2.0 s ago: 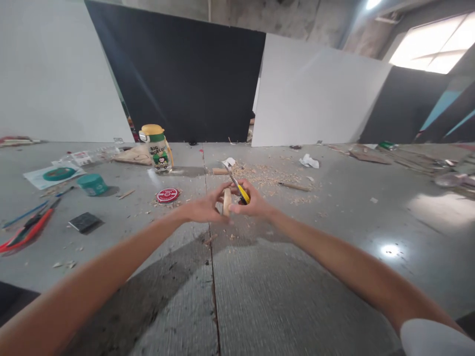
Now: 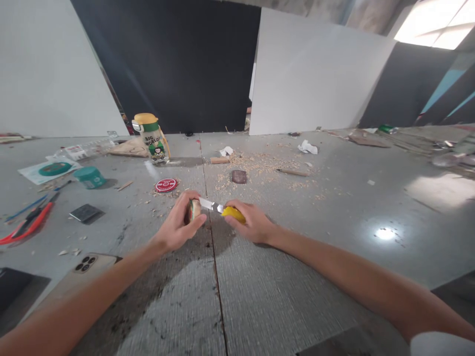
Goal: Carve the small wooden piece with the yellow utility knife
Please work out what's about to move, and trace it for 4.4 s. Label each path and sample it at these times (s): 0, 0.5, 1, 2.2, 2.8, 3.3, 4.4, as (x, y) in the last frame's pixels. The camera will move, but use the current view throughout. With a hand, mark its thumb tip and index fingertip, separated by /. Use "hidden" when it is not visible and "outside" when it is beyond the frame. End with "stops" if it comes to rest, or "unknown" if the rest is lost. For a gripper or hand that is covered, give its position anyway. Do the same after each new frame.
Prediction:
yellow utility knife: (225, 211) (222, 220) (223, 224) (225, 211) (224, 221) stops
left hand: (205, 213)/(202, 201) (209, 221)/(201, 214) (210, 228)/(202, 215) (208, 215)/(201, 213) (209, 225)/(200, 213) (211, 223)/(200, 213) (210, 229)/(201, 211)
right hand: (225, 220)/(223, 211) (223, 229)/(218, 219) (224, 233)/(217, 220) (226, 220)/(223, 210) (225, 230)/(220, 220) (225, 229)/(220, 219) (226, 233)/(220, 222)

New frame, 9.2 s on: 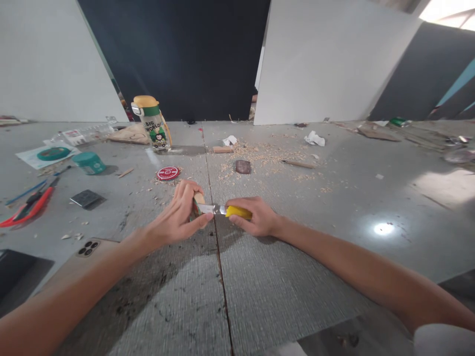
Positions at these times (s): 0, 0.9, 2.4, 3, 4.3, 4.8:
yellow utility knife: (228, 211) (228, 210) (229, 205) (227, 213) (228, 210) (224, 222)
left hand: (211, 212)/(203, 204) (210, 211)/(202, 202) (209, 205)/(200, 203) (213, 217)/(203, 208) (213, 213)/(203, 204) (213, 228)/(204, 215)
right hand: (230, 220)/(226, 212) (230, 219)/(225, 210) (230, 214)/(226, 207) (229, 221)/(224, 211) (231, 218)/(226, 209) (227, 230)/(221, 216)

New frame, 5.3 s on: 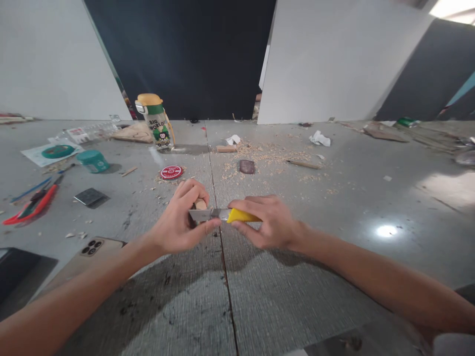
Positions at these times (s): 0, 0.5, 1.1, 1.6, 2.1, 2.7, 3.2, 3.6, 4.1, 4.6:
yellow utility knife: (230, 216) (232, 212) (230, 218) (231, 215) (230, 220) (229, 222) (232, 212) (232, 217) (241, 199) (245, 204)
small painted wooden disc: (199, 210) (197, 211) (201, 211) (201, 211) (202, 212) (203, 212) (198, 215) (202, 210) (204, 212) (213, 221)
left hand: (218, 217)/(203, 213) (218, 217)/(206, 205) (221, 221)/(210, 209) (222, 218)/(206, 211) (223, 225)/(210, 211) (221, 229)/(213, 211) (217, 218)/(210, 211) (212, 223)/(209, 204) (212, 214)/(213, 195) (222, 233)/(231, 193)
right hand: (233, 225)/(228, 210) (236, 221)/(229, 208) (233, 228)/(229, 212) (234, 224)/(230, 210) (234, 229)/(228, 214) (232, 232)/(225, 216) (236, 222)/(229, 209) (234, 227)/(228, 219) (230, 208)/(236, 211) (228, 211)/(222, 212)

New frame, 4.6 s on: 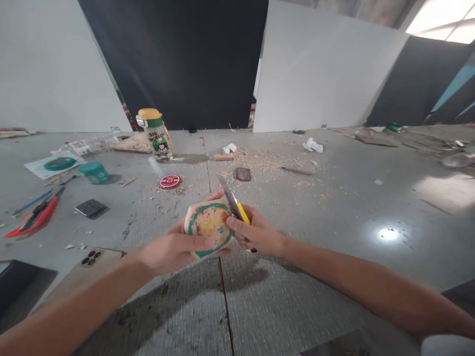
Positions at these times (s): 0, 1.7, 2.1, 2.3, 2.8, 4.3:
yellow utility knife: (240, 211) (234, 196) (248, 189) (242, 193) hidden (225, 240)
small painted wooden disc: (209, 228) (197, 224) (192, 216) (197, 214) (192, 208) (196, 232)
left hand: (217, 240)/(227, 200) (203, 242)/(214, 213) (208, 226)/(207, 202) (214, 227)/(210, 208) (211, 219)/(205, 202) (215, 243)/(202, 229)
right hand: (223, 219)/(218, 219) (238, 201)/(237, 199) (247, 195)/(249, 197) (244, 200)/(247, 203) unknown

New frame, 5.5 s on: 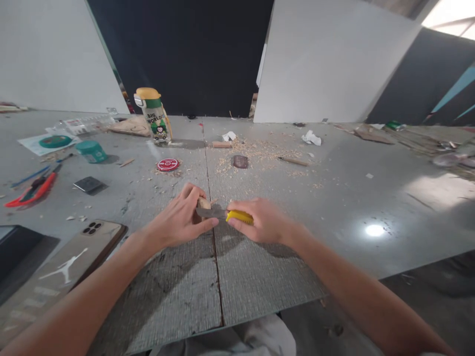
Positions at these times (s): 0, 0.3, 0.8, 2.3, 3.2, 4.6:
yellow utility knife: (229, 215) (229, 213) (233, 202) (231, 208) (231, 208) (232, 200)
right hand: (229, 223)/(227, 219) (228, 220)/(227, 215) (232, 210)/(231, 204) (231, 214)/(231, 208) (231, 214)/(232, 209) (232, 207)/(234, 200)

